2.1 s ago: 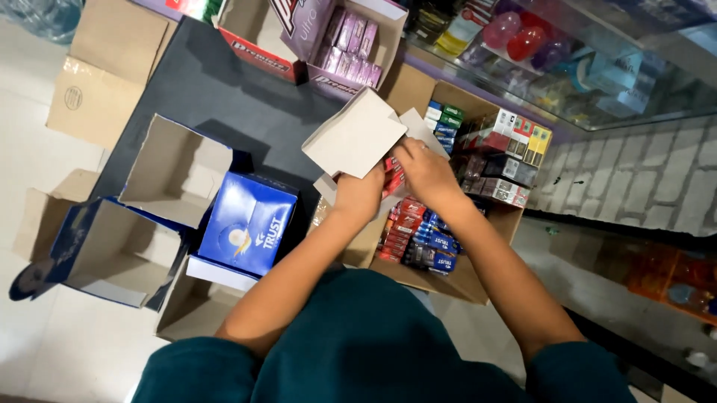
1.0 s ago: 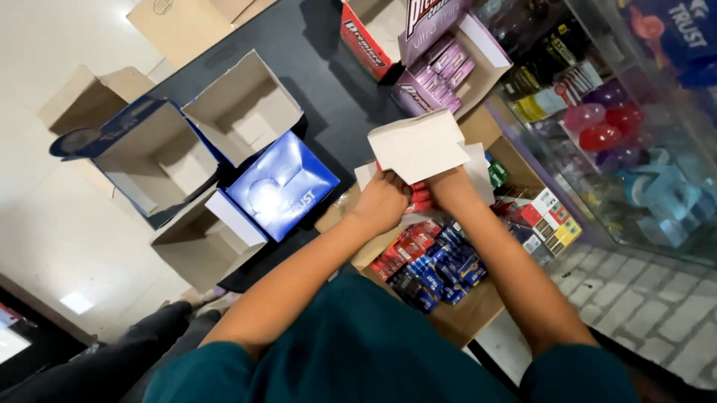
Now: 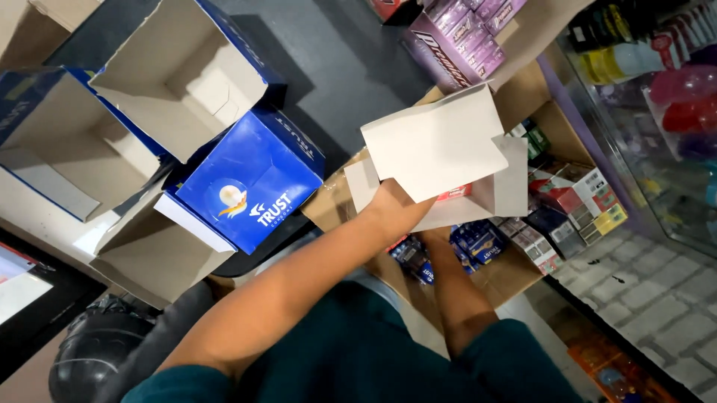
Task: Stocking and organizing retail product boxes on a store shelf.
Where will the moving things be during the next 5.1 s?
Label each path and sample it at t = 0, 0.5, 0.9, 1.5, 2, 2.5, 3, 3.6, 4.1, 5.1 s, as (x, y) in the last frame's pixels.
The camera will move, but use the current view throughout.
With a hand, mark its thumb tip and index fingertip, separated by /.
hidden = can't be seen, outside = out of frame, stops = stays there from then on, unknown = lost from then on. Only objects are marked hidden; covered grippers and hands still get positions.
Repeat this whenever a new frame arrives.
red Premiere display box with white lid: (439, 179) (440, 176) (438, 170) (431, 148) (439, 143) (432, 147) (432, 145) (429, 137) stops
bunch of three red packs: hidden hidden (430, 257) (468, 195) (461, 187) (461, 200) (467, 198) (481, 205) (492, 218) (469, 177)
left hand: (432, 190)/(440, 177) (434, 188)/(442, 173) (447, 166)/(456, 150) (423, 173)/(429, 151) (422, 177)/(425, 154) (424, 173)/(426, 155) (425, 169)/(426, 148) (419, 169)/(420, 154) (419, 167)/(424, 148) (419, 174)/(419, 152)
right hand: (409, 218)/(419, 197) (402, 222)/(414, 199) (437, 272)/(432, 244) (480, 222)/(482, 169) (482, 196)/(475, 166) (485, 197)/(481, 176) (487, 211)/(485, 193) (506, 215)/(501, 191) (514, 231)/(517, 219) (483, 175)/(472, 152)

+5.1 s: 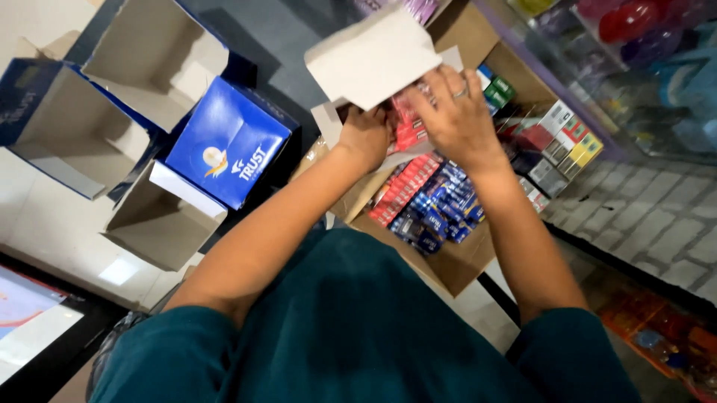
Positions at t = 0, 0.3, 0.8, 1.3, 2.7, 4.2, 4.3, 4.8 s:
bunch of three red packs: (412, 112) (411, 110) (472, 161) (479, 209) (436, 201) (379, 210) stops
left hand: (387, 139)/(384, 121) (386, 139)/(385, 120) (393, 131)/(391, 123) (390, 140)/(390, 120) (387, 136)/(392, 116) (378, 122)/(400, 100) stops
right hand: (424, 107)/(408, 87) (430, 104)/(416, 82) (468, 174)/(505, 130) (527, 216)/(511, 182) (433, 213)/(439, 188) (382, 216)/(386, 199) (386, 210)/(393, 191) (393, 206)/(396, 193)

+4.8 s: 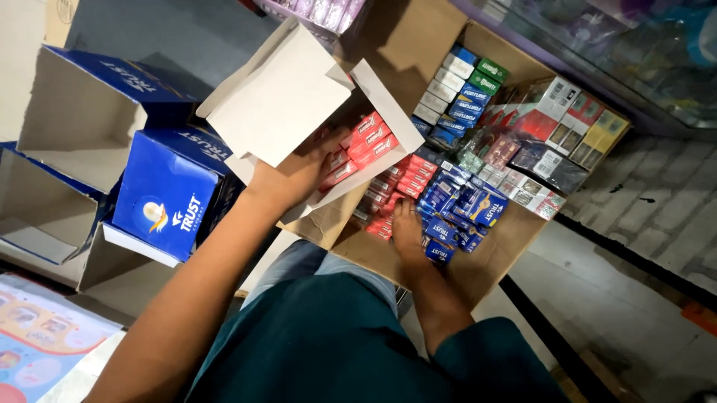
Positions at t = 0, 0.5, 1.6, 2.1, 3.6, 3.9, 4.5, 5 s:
red Premiere display box with white lid: (319, 140) (315, 137) (309, 140) (314, 143) (325, 142) (330, 138) (309, 142) (307, 147)
small bunch of red packs: hidden hidden hidden hidden (332, 151) (335, 137) (346, 155) (351, 145)
left hand: (324, 158)/(342, 129) (323, 160)/(341, 130) (319, 158)/(321, 121) (360, 154)/(355, 130) (319, 181)/(321, 155) (324, 176)/(319, 155) (318, 147)/(322, 121) (335, 144)/(330, 117)
right hand: (398, 215)/(399, 200) (396, 212)/(398, 202) (394, 214)/(400, 207) (393, 212)/(392, 202) (338, 169)/(348, 157) (334, 153)/(349, 143) (383, 183)/(386, 177) (388, 208)/(408, 167)

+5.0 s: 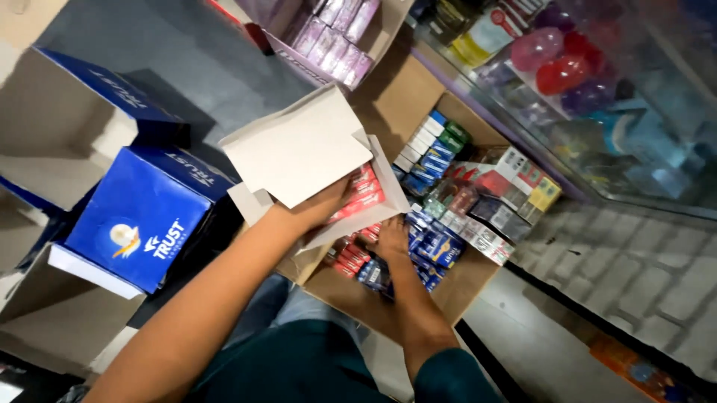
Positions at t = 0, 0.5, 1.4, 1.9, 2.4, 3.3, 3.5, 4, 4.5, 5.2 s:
red Premiere display box with white lid: (319, 185) (329, 185) (317, 213) (324, 212) (310, 229) (327, 214) stops
small bunch of red packs: (363, 188) (369, 189) (350, 209) stops
stack of five red packs: hidden hidden (341, 283) (311, 243) (298, 245) (312, 224) stops
left hand: (351, 186)/(350, 162) (352, 183)/(348, 166) (258, 200)/(268, 171) (259, 203)/(274, 173) (253, 246)/(253, 226) (345, 270)/(316, 203) (346, 267)/(317, 201) (343, 252)/(318, 195) stops
right hand: (368, 247)/(390, 210) (370, 245)/(378, 205) (356, 343)/(355, 258) (331, 293)/(290, 215) (301, 268)/(312, 219) (355, 276)/(369, 247) (350, 279)/(363, 246) (353, 267)/(361, 242) (353, 266)/(366, 239) (356, 265)/(359, 245)

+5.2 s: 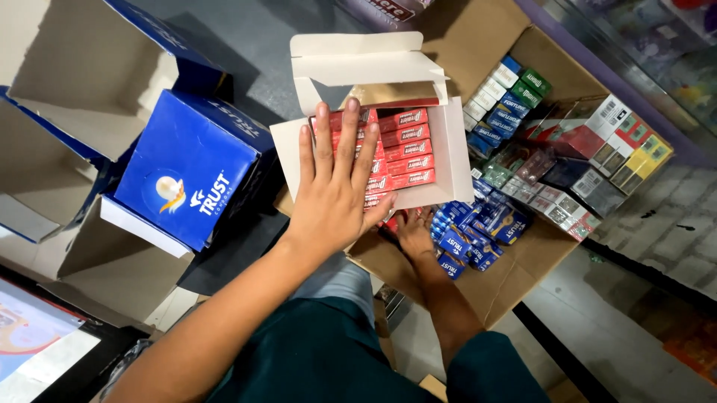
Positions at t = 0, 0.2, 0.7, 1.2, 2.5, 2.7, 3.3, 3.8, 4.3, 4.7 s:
stack of four red packs: hidden hidden (392, 223) (444, 264) (405, 206) (398, 193) (427, 207) stops
left hand: (394, 195)/(368, 121) (394, 193)/(369, 119) (389, 195)/(363, 123) (386, 200)/(358, 132) (358, 206)/(350, 162) (357, 209)/(351, 176) (410, 235)/(415, 164) (415, 233)/(414, 161) (415, 232)/(415, 158) (412, 227)/(413, 156)
right hand: (394, 229)/(398, 207) (397, 234)/(394, 217) (391, 239)/(407, 202) (439, 291)/(455, 231) (392, 253)/(394, 170) (386, 228)/(399, 163) (426, 220)/(427, 213) (380, 215)/(381, 204) (403, 188)/(395, 164) (406, 229)/(406, 227)

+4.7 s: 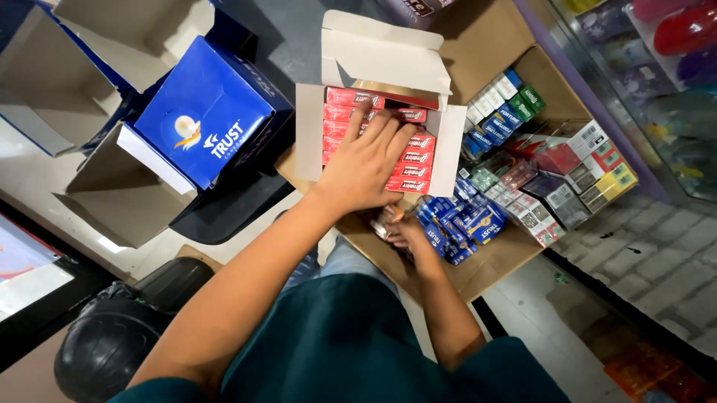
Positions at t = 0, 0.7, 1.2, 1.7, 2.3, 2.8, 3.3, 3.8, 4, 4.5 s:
small orange and silver pack: (389, 219) (427, 210) hidden hidden hidden hidden hidden hidden hidden hidden
red packs with green edge: hidden hidden hidden hidden hidden hidden hidden hidden (377, 224) (488, 220)
left hand: (397, 196)/(408, 124) (400, 195)/(407, 123) (402, 197)/(409, 125) (403, 199)/(411, 127) (407, 199)/(414, 125) (409, 204)/(414, 132) (409, 203)/(421, 127) (388, 196)/(420, 126) (385, 205)/(415, 130) (391, 198)/(412, 127)
right hand: (390, 218)/(390, 217) (417, 210)/(435, 216) (379, 203)/(384, 188) (389, 194)/(371, 177) (394, 187)/(379, 164) (398, 175)/(388, 154) (389, 179)/(381, 162) (381, 184)/(374, 177) (381, 198)/(371, 202) (527, 213)/(502, 203)

